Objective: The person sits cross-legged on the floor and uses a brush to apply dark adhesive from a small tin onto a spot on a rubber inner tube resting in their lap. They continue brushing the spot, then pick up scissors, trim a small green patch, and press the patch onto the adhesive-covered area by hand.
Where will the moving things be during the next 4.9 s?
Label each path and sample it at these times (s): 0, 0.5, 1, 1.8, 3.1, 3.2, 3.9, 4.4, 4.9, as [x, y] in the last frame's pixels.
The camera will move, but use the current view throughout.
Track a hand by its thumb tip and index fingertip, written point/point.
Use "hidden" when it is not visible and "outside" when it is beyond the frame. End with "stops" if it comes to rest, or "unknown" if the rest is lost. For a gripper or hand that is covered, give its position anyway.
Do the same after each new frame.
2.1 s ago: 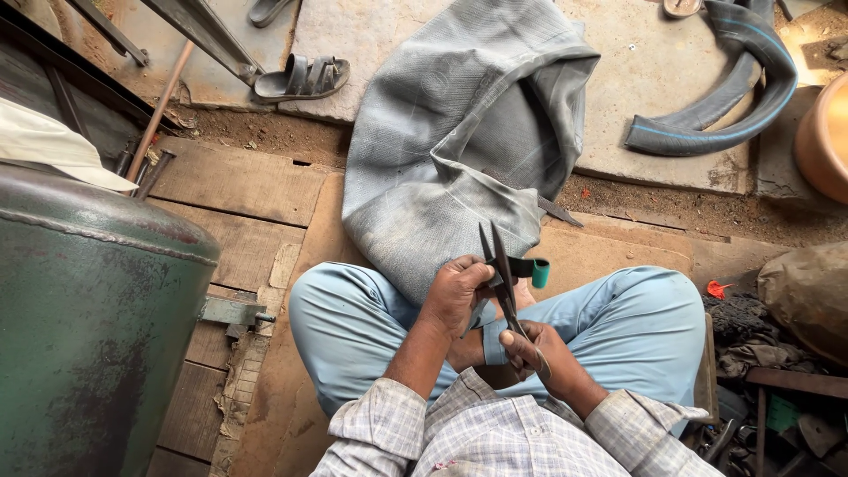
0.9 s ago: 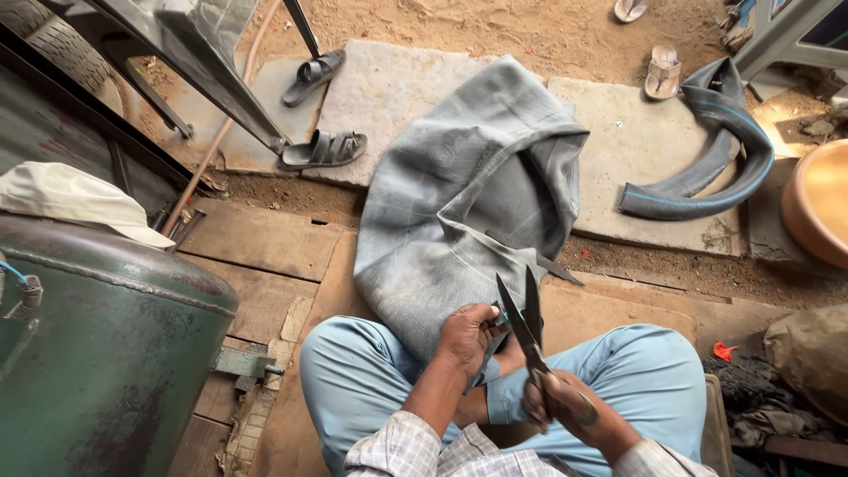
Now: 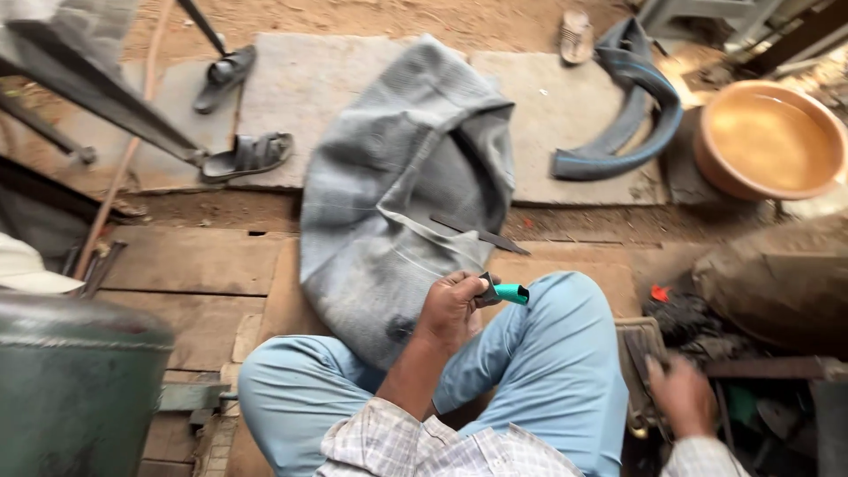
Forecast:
curled black rubber strip with green backing: [510, 293] [634, 297] [651, 377] [630, 364] stops
small black rubber patch: hidden [479, 305] [428, 309] [445, 309] [455, 309] stops
left hand: [482, 280]/[486, 280] [471, 295]/[479, 293] [426, 302]/[426, 293] [440, 313]/[427, 307] [441, 314]/[445, 310] [446, 320]/[449, 315] [449, 321]/[453, 316] [448, 320]/[452, 316] [445, 324]/[446, 323]
right hand: [645, 362]/[658, 357] [638, 303]/[633, 292] [660, 360]/[675, 355] [459, 305]/[438, 298] [465, 310]/[452, 294] [466, 307]/[455, 296] [464, 309]/[449, 275] [460, 310]/[450, 271] [451, 317]/[449, 271]

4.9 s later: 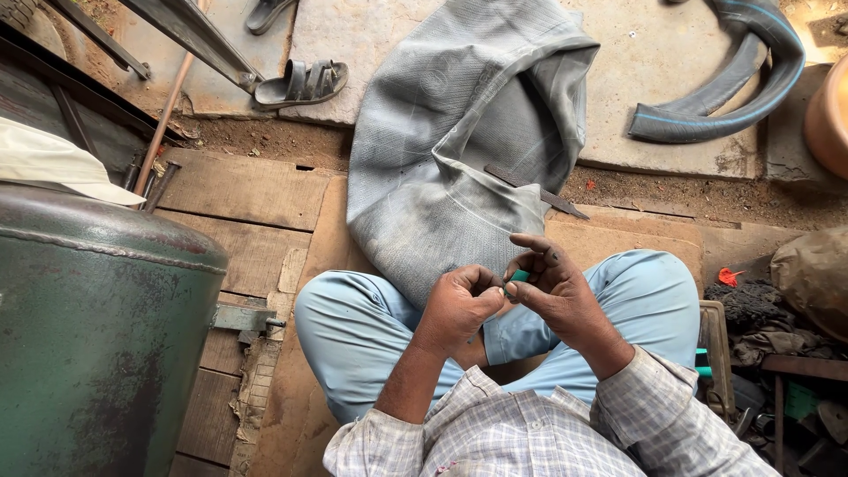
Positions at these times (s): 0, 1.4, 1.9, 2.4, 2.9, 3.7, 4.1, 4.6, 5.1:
small black rubber patch: [514, 280] [497, 270] [495, 269] [499, 271] [499, 273] [507, 282] [510, 276] [509, 291] [491, 283]
small green backing film: [519, 276] hidden hidden hidden hidden [515, 294] [515, 286] [525, 282] [644, 174]
left hand: [501, 294]/[502, 294] [502, 291]/[495, 294] [501, 289]/[494, 292] [501, 292]/[496, 293] [506, 293]/[499, 296] [508, 299]/[504, 298] [510, 294]/[511, 291] [501, 297]/[501, 300] [480, 291]/[487, 290]
right hand: [510, 288]/[512, 239] [507, 292]/[504, 288] [511, 293]/[507, 284] [509, 296]/[506, 288] [513, 298]/[510, 290] [518, 296]/[520, 295] [518, 291]/[519, 292] [533, 281]/[540, 273] [692, 213]/[694, 207]

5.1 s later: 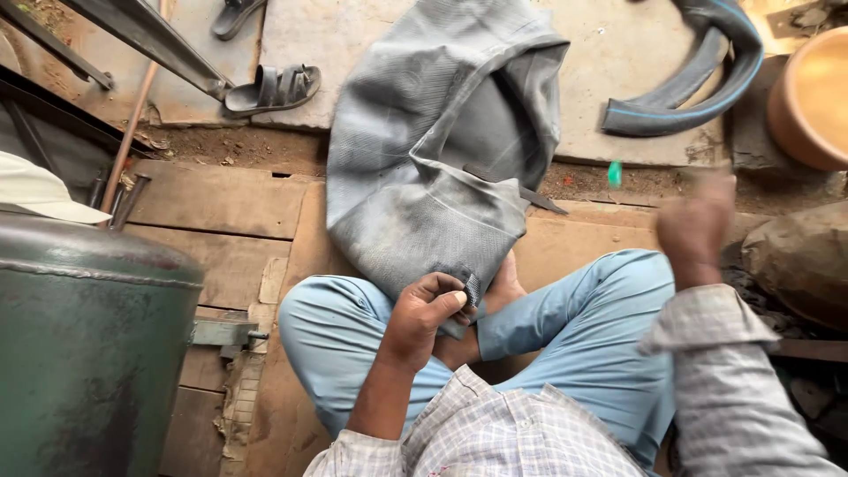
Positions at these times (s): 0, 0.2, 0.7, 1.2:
small black rubber patch: [472, 289] [473, 301] [493, 303] [493, 307]
small green backing film: [615, 174] [605, 140] [601, 155] [601, 155]
left hand: [461, 298]/[468, 296] [462, 298]/[474, 293] [469, 298]/[478, 307] [484, 297]/[474, 296]
right hand: [662, 209]/[663, 204] [617, 232]/[612, 214] [504, 305]/[503, 292] [507, 309]/[501, 305]

